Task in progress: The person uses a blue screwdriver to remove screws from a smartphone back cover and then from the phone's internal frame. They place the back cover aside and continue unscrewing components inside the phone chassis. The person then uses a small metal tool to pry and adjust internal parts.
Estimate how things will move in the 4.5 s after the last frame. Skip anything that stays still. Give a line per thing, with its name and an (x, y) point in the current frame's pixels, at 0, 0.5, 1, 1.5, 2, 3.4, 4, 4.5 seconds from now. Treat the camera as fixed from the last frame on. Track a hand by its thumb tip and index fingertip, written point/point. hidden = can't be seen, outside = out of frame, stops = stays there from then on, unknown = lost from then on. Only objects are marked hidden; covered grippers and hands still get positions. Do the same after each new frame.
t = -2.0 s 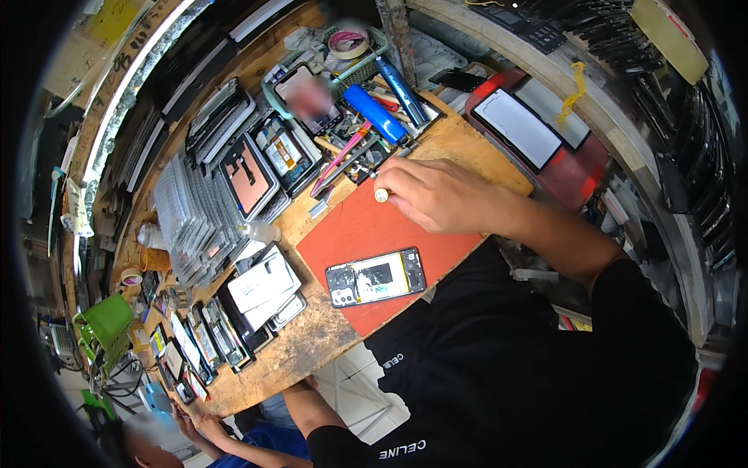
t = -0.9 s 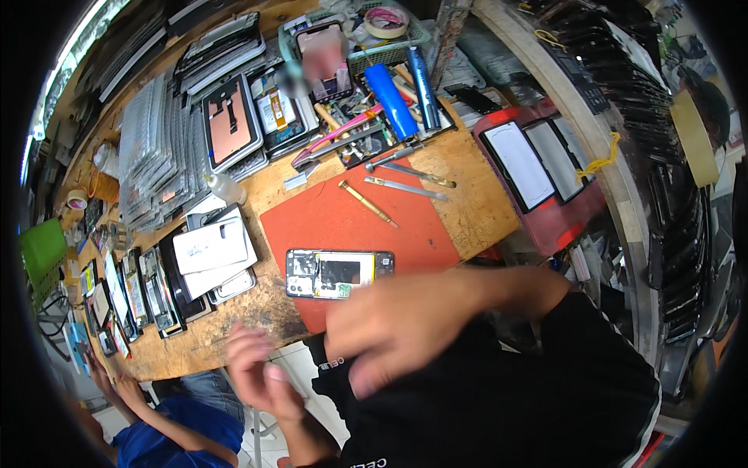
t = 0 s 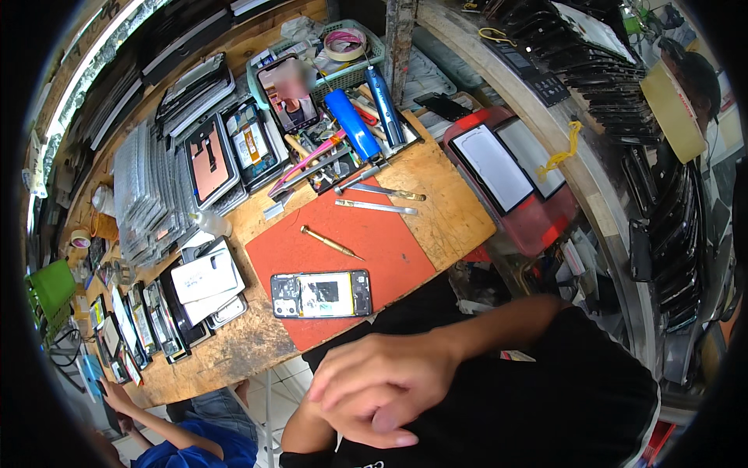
shiny gold precision screwdriver: (331, 242) (331, 242) (331, 242) (331, 242) (331, 242) (331, 242) (325, 226) (315, 202)
dull brass precision screwdriver: hidden hidden hidden hidden hidden (372, 291) (369, 227) (369, 250)
left hand: (375, 394)/(382, 390) (320, 336)/(337, 343) (264, 352)/(247, 328) (265, 353)/(258, 276) (369, 310)/(368, 293) (279, 394)/(285, 340) (380, 308)/(356, 270) (380, 308)/(348, 269)
right hand: (382, 427)/(325, 398) (329, 354)/(302, 325) (367, 121)/(366, 120) (372, 117)/(370, 116) (369, 103)/(371, 95) (355, 324)/(341, 293) (363, 224)/(356, 210) (361, 256)/(355, 244)

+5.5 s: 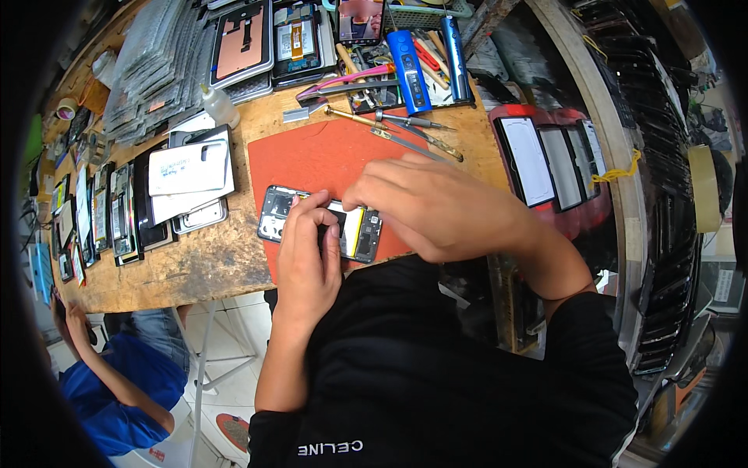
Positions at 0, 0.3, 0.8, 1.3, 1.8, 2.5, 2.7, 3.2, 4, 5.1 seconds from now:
dull brass precision screwdriver: (365, 201) (375, 199) (380, 196) (395, 198) (373, 215) (381, 205) (381, 205) (392, 204) (405, 195) (415, 199)
left hand: (331, 229)/(329, 218) (338, 228)/(336, 219) (357, 217)/(354, 208) (333, 221)/(327, 233) (365, 233)/(353, 242) (357, 222)/(353, 221) (355, 224)/(353, 224) (356, 226)/(352, 224) (364, 223)/(358, 220) (366, 218)/(372, 205)
right hand: (385, 217)/(367, 198) (387, 215)/(374, 197) (392, 204)/(393, 190) (393, 198)/(406, 188) (384, 231)/(387, 214) (409, 237)/(395, 222) (402, 227)/(389, 211) (409, 210)/(402, 200) (402, 192)/(409, 182) (417, 199)/(429, 194)

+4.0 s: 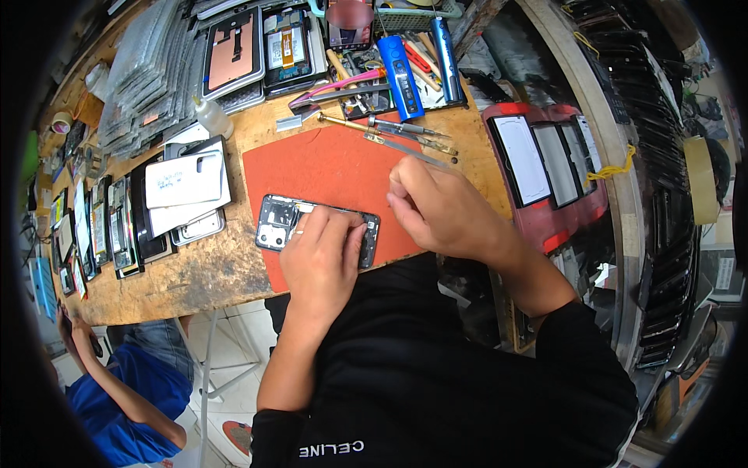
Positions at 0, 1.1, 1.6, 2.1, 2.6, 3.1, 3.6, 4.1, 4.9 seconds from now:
dull brass precision screwdriver: (400, 199) (410, 203) (400, 219) hidden hidden hidden (367, 220) (398, 202) (397, 200)
left hand: (360, 228)/(354, 226) (362, 223)/(368, 210) (205, 200)/(203, 206) (157, 199)/(151, 202) (167, 216)/(165, 201) (347, 240)/(341, 233) (354, 246)/(353, 230) (368, 235)/(362, 223) (321, 224)/(331, 184)
right hand: (396, 197)/(403, 187) (412, 202)/(423, 197) (387, 225)/(388, 208) (384, 233)/(368, 224) (406, 238)/(369, 220) (403, 241)/(366, 221) (392, 236)/(382, 221) (393, 211)/(397, 187) (386, 202)/(388, 190)

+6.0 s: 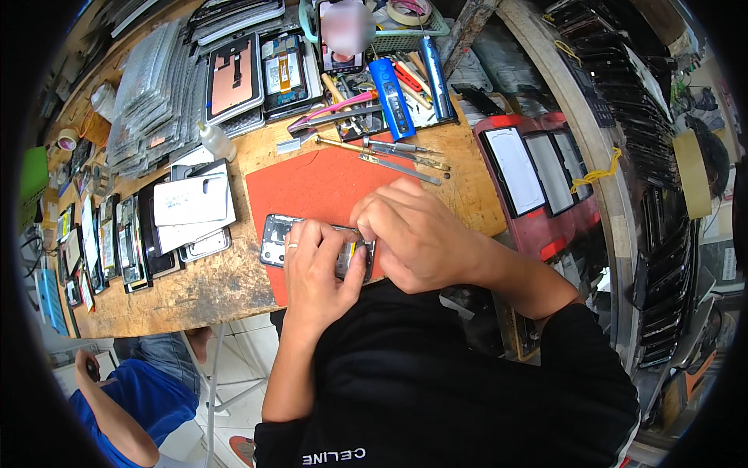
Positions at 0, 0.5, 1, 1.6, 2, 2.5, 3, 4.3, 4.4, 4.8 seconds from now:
opened smartphone with exposed internals: (318, 247) (318, 247) (319, 248) (318, 248) (320, 250) (320, 250) (315, 241) (301, 224) stops
dull brass precision screwdriver: (363, 233) (373, 224) hidden hidden hidden hidden hidden (385, 206) (390, 203) (385, 209)
thick blue electric screwdriver: (392, 98) (392, 98) (392, 98) (392, 98) (424, 90) (420, 108) stops
left hand: (358, 252)/(351, 238) (365, 252)/(354, 240) (350, 241)/(341, 245) (357, 243)/(346, 246) (376, 346)/(361, 346) (358, 387)/(329, 400) (178, 237)/(177, 234) (315, 262)/(312, 263) stops
right hand: (380, 246)/(371, 230) (377, 239)/(376, 221) (389, 77)/(389, 53) (362, 42)/(382, 20) (395, 79)/(425, 63) (367, 213)/(375, 171) (345, 278)/(340, 220) (382, 207)/(388, 198) (381, 203)/(391, 197) (376, 210)/(374, 188)

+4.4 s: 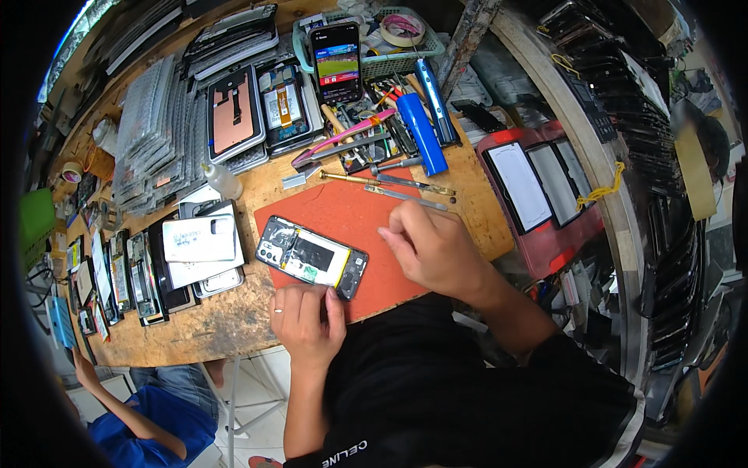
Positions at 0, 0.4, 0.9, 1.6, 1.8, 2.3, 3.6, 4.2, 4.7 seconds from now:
dull brass precision screwdriver: (397, 234) (393, 241) (375, 254) (340, 279) (339, 278) (345, 271) (373, 245) (368, 251) (363, 256)
left hand: (328, 292)/(325, 295) (329, 293)/(324, 294) (331, 291)/(326, 291) (331, 292)/(325, 291) (328, 291)/(324, 293) (340, 277)/(335, 270) (338, 276)/(331, 275) stops
right hand: (389, 234)/(398, 228) (384, 242)/(381, 222) (367, 260)/(359, 245) (369, 285)/(356, 268) (365, 289)/(352, 271) (362, 291)/(354, 273) (377, 251)/(379, 238) (366, 251)/(374, 244) (364, 260)/(367, 248)

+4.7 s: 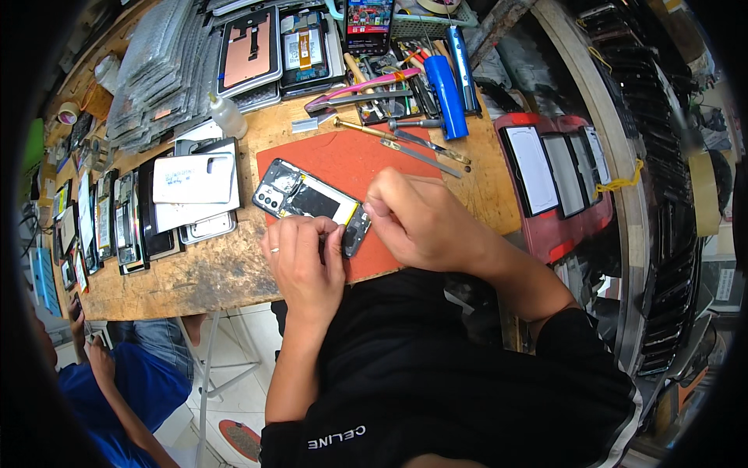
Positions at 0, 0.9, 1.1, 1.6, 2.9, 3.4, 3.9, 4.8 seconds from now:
dull brass precision screwdriver: (373, 211) (364, 229) (366, 223) (361, 225) (338, 241) (349, 234) (349, 234) (384, 218)
left hand: (339, 228)/(330, 228) (347, 237)/(341, 238) (331, 232)/(324, 239) (334, 233)/(329, 234) (324, 233)/(318, 239) (320, 236)/(317, 247) (341, 239)/(335, 235) (349, 241)/(340, 239)
right hand: (373, 215)/(380, 201) (364, 222)/(378, 217) (369, 230)/(375, 218) (369, 236)/(372, 224) (364, 263)/(352, 249) (363, 257)/(358, 240) (368, 253)/(359, 238) (382, 217)/(392, 210)

